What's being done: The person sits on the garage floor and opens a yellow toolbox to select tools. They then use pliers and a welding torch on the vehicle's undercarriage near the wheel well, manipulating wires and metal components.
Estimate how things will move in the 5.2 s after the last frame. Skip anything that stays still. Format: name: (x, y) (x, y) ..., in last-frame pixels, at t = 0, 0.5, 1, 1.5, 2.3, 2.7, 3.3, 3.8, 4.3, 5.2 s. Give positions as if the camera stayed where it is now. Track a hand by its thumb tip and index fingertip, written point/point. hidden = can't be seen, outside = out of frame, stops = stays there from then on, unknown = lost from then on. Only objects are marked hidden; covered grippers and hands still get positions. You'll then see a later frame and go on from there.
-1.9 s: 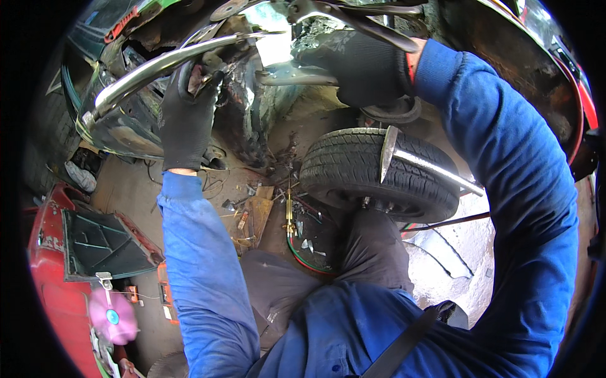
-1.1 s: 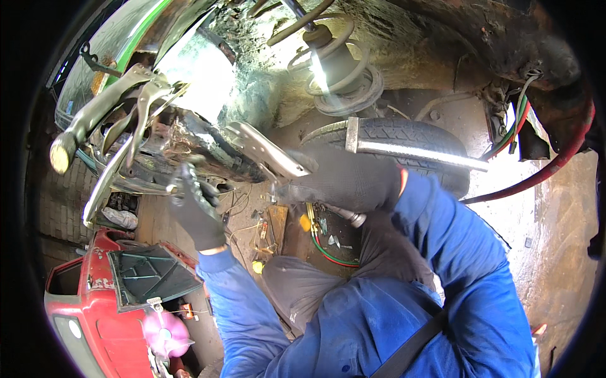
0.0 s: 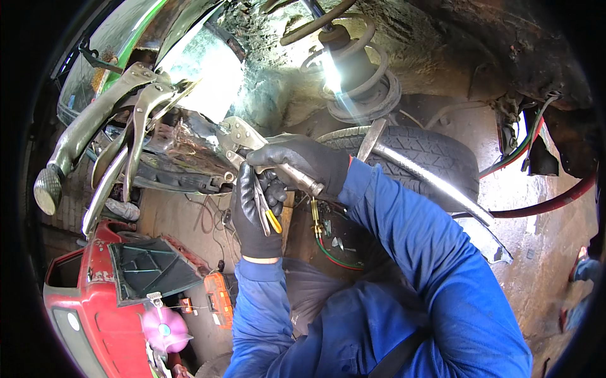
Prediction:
locking pliers with yellow lever: (254, 159) (251, 158) (252, 158) (258, 152) (275, 144) (266, 149) (247, 153) (253, 145) (256, 140) (256, 147)
left hand: (238, 170)/(257, 166) (236, 171)/(252, 167) (241, 162)/(269, 150) (274, 159)/(301, 136) (296, 163)/(316, 148) (279, 166)/(297, 154) (258, 176)/(273, 160) (262, 162)/(287, 143) (257, 146)/(283, 137) (249, 167)/(269, 141)
right hand: (250, 159)/(245, 171) (251, 148)/(251, 153) (256, 131)/(263, 128) (287, 192)/(287, 138) (300, 196)/(298, 136) (290, 182)/(284, 131) (266, 198)/(277, 149) (268, 191)/(281, 142) (276, 188)/(289, 129) (279, 193)/(289, 135)

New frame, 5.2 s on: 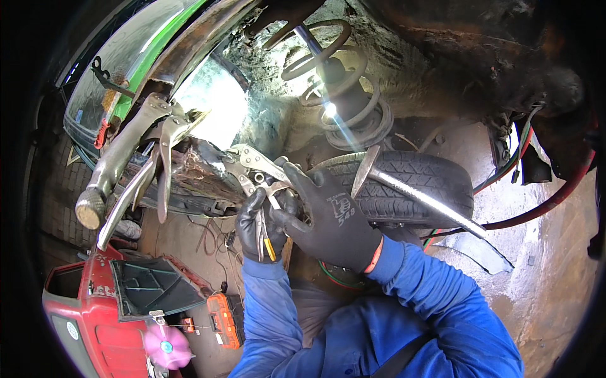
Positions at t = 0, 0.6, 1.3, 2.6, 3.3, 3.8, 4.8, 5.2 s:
locking pliers with yellow lever: (260, 174) (256, 173) (256, 163) (249, 150) (265, 149) (246, 150) (253, 167) (253, 163)
left hand: (254, 192)/(273, 168) (254, 182)/(279, 157) (249, 174)/(272, 156) (261, 127)/(287, 121) (253, 123)/(276, 114) (226, 131)/(249, 116) (223, 149)/(255, 115) (226, 147)/(253, 115)
right hand: (282, 217)/(291, 164) (282, 207)/(286, 166) (272, 200)/(279, 161) (288, 215)/(261, 132) (283, 233)/(257, 125) (266, 203)/(235, 124) (247, 201)/(246, 133) (241, 196)/(235, 140)

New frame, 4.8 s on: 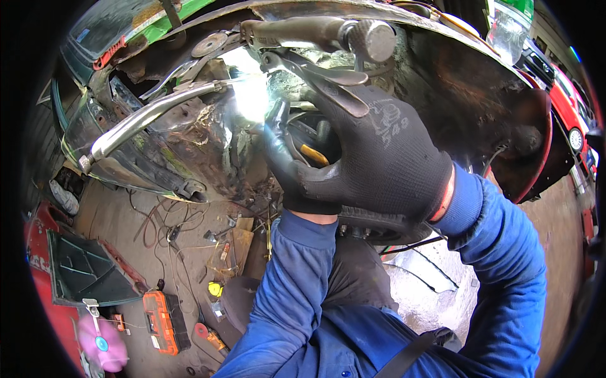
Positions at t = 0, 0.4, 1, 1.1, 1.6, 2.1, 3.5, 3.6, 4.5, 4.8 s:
locking pliers with yellow lever: (301, 137) (303, 133) (301, 135) (302, 135) (295, 131) (293, 121) stops
metal-handled body hammer: (400, 202) (400, 202) (400, 202) (400, 202) (400, 202) hidden (409, 210) (410, 208) (334, 198) (313, 192)
left hand: (262, 113)/(304, 95) (262, 113)/(303, 94) (262, 102)/(302, 88) (260, 100)/(302, 88) (251, 140)/(309, 123) (261, 151)/(297, 133) (167, 129)/(178, 111) (172, 125)/(181, 108) (207, 100)/(196, 83) (211, 101)/(197, 81)
right hand: (301, 163)/(321, 102) (301, 155)/(313, 103) (316, 156)/(310, 124) (315, 157)/(308, 121) (316, 159)/(304, 101) (330, 152)/(349, 72) (356, 212)/(357, 176) (358, 211)/(359, 176) (344, 234)/(338, 224) (298, 214)/(303, 200)

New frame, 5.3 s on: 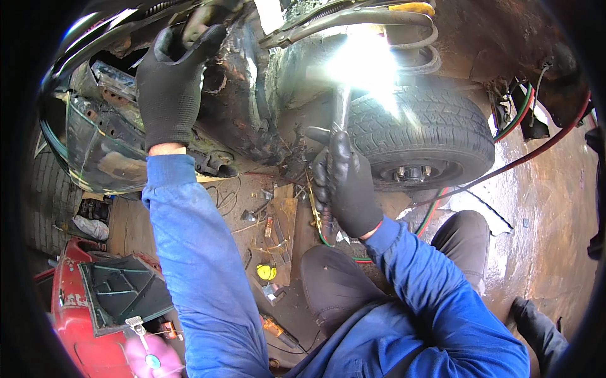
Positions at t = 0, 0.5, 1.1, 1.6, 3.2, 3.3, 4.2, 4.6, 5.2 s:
metal-handled body hammer: (340, 113) (317, 96) (346, 95) (329, 103) (315, 103) (312, 105) (329, 87) (393, 106) (389, 108)
metal dolly block: (199, 23) (199, 23) (199, 24) (199, 25) (204, 31) (203, 30) (201, 29) (188, 48) hidden
left hand: (224, 33)/(195, 36) (226, 33)/(194, 38) (226, 32)/(196, 38) (224, 33)/(197, 36) (224, 35)/(197, 35) (223, 34)/(195, 36) (222, 37)/(196, 33) (214, 47)/(188, 51) (204, 51)/(177, 59)
right hand: (338, 133)/(310, 138) (307, 115)/(281, 122) (338, 107)/(305, 120) (316, 108)/(288, 131) (341, 100)/(361, 83) (339, 108)/(359, 89) (343, 100)/(364, 86) (395, 117)/(405, 106) (393, 120)/(397, 106)

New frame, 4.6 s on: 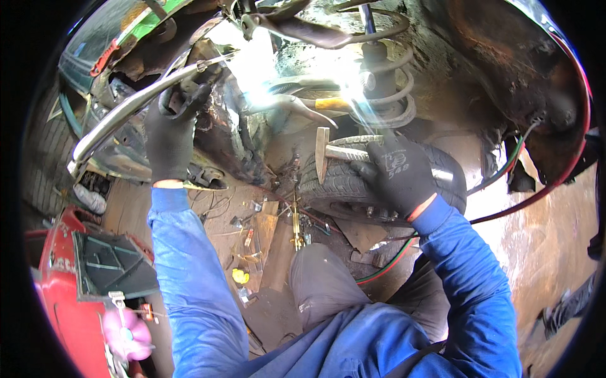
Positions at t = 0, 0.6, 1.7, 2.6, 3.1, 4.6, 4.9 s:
metal-handled body hammer: (358, 155) (350, 156) (351, 150) (352, 148) (389, 152) (407, 152) (407, 152)
left hand: (207, 91)/(188, 88) (199, 94)/(179, 93) (547, 245)/(557, 220) (485, 299)/(498, 258) (462, 315)/(476, 281) (313, 276)/(315, 279) (311, 264)/(302, 269)
right hand: (358, 165)/(372, 154) (358, 167)/(366, 152) (362, 159)/(373, 146) (367, 161)/(379, 148) (408, 168)/(417, 154) (407, 166)/(404, 142) (410, 165)/(405, 141)

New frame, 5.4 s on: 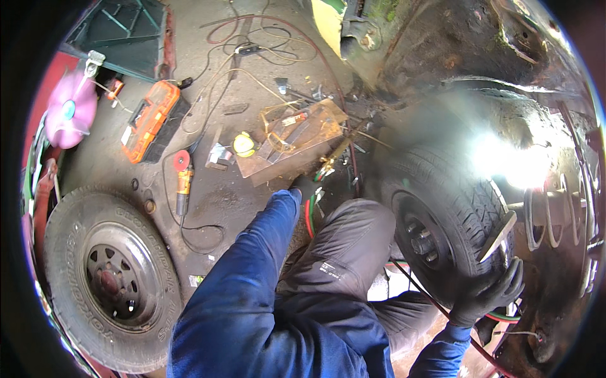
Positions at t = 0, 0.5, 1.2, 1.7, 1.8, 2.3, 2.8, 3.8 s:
brass welding torch with hoses: (337, 153) (358, 152) (392, 201) (425, 267) (427, 275) (430, 272) (469, 325) (473, 310)
small steel wrench: hidden hidden (347, 245) (291, 211) (292, 202) (353, 230) (379, 234) (398, 206)
left hand: (322, 184)/(310, 190) (361, 171)/(347, 171) (377, 229)/(365, 210) (260, 147)/(276, 147) (260, 146)/(275, 144) (347, 156)/(369, 160) (346, 139)/(387, 154) (398, 160)/(432, 144)
right hand: (497, 273)/(517, 258) (395, 294)/(393, 285) (391, 221)/(385, 211) (407, 302)/(415, 267) (405, 319)/(417, 278) (425, 328)/(436, 296) (437, 337)/(449, 317) (460, 329)/(470, 301)

